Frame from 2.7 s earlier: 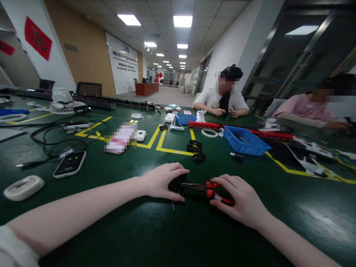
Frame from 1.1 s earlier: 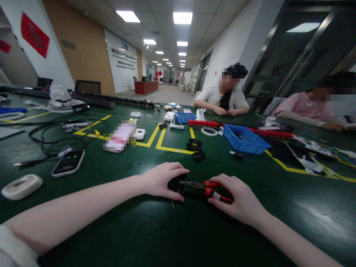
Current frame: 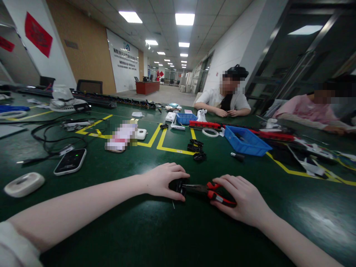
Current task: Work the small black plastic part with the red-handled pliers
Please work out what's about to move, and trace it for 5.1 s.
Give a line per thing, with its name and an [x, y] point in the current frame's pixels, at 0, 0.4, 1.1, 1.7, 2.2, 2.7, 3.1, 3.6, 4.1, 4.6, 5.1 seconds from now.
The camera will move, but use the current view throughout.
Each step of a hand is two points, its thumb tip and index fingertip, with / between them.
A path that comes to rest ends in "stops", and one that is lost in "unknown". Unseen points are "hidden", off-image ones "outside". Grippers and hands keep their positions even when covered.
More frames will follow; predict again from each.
red-handled pliers: [211, 191] [212, 191] [211, 193] [211, 193] [210, 192] [211, 192] [211, 193] [210, 193] [211, 192] [216, 189] [218, 181]
small black plastic part: [177, 186] [178, 187] [177, 188] [177, 187] [178, 188] [177, 187] [177, 188] [177, 188] [177, 188] [177, 186] [174, 172]
left hand: [184, 201]/[192, 177] [183, 202]/[193, 179] [183, 205]/[191, 182] [182, 203]/[190, 183] [182, 203]/[190, 182] [183, 202]/[190, 183] [183, 202]/[189, 183] [182, 205]/[190, 183] [183, 204]/[190, 182] [183, 202]/[189, 185] [184, 182]/[187, 173]
right hand: [214, 199]/[213, 182] [214, 200]/[212, 185] [214, 201]/[212, 186] [214, 200]/[213, 183] [213, 200]/[211, 186] [214, 200]/[213, 185] [215, 199]/[214, 183] [214, 200]/[213, 184] [213, 200]/[212, 184] [218, 195]/[216, 175] [217, 189]/[218, 173]

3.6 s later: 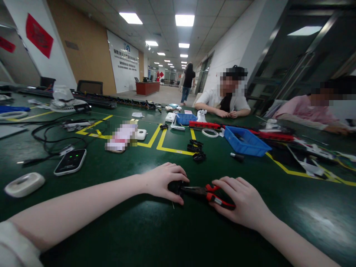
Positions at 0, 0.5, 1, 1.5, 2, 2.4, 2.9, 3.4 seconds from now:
red-handled pliers: [210, 193] [210, 192] [215, 189] [217, 181] [222, 189] [224, 214] [218, 201] [217, 194]
small black plastic part: [176, 188] [176, 188] [176, 186] [174, 172] [177, 181] [180, 181] [182, 181] [185, 182]
left hand: [182, 205]/[190, 183] [182, 204]/[190, 182] [182, 202]/[188, 185] [184, 182]/[186, 173] [183, 195]/[187, 181] [182, 193]/[192, 169] [180, 191]/[193, 165] [186, 186]/[193, 177]
right hand: [213, 200]/[212, 184] [213, 200]/[211, 184] [217, 195]/[215, 175] [216, 189]/[217, 173] [222, 198]/[217, 181] [224, 220]/[217, 193] [216, 214]/[214, 188] [215, 203]/[216, 180]

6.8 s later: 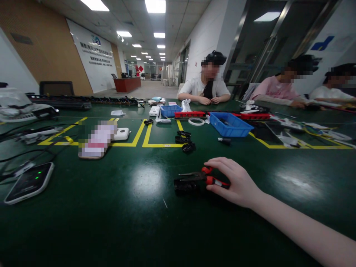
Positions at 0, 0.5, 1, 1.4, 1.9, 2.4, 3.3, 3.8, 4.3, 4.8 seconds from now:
small black plastic part: [186, 186] [186, 186] [186, 186] [180, 187] [177, 181] [176, 182] [177, 181] [175, 181] [175, 178] [175, 177]
right hand: [207, 184]/[205, 166] [206, 186]/[204, 167] [211, 183]/[209, 163] [209, 186]/[207, 168] [210, 184]/[209, 168] [211, 187]/[208, 171] [211, 184]/[209, 169] [210, 186]/[209, 172] [209, 184]/[208, 172] [211, 183]/[210, 170]

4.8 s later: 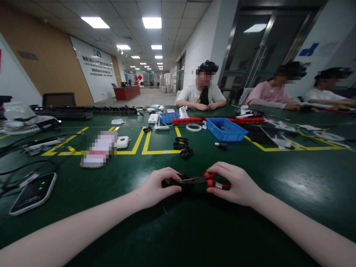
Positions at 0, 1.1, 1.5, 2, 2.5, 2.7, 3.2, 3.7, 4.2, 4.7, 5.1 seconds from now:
red-handled pliers: [208, 180] [203, 186] [205, 184] [205, 185] [204, 185] [205, 184] [206, 183] [204, 185] stops
left hand: [181, 187]/[183, 185] [182, 195]/[186, 176] [185, 195]/[188, 179] [185, 197]/[189, 179] [184, 196]/[190, 178] [184, 195]/[189, 178] [184, 197]/[189, 180] [182, 194]/[187, 176] [181, 194]/[187, 176] [182, 197]/[188, 178] [182, 198]/[188, 178]
right hand: [208, 188]/[207, 175] [202, 194]/[199, 178] [204, 193]/[203, 178] [203, 194]/[202, 179] [202, 193]/[202, 179] [203, 193]/[203, 179] [204, 191]/[203, 178] [203, 193]/[200, 176] stops

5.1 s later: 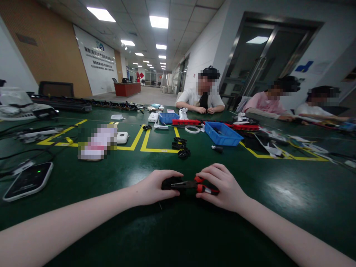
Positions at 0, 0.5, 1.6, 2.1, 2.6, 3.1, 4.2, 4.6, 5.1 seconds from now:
left hand: [178, 194]/[185, 176] [179, 195]/[186, 177] [180, 194]/[186, 176] [179, 194]/[185, 176] [181, 192]/[186, 179] [181, 191]/[187, 182] stops
right hand: [197, 192]/[197, 176] [198, 194]/[197, 178] [202, 189]/[198, 179] [199, 189]/[196, 179] [209, 180]/[201, 174] [208, 178]/[200, 175] [206, 180]/[197, 179] stops

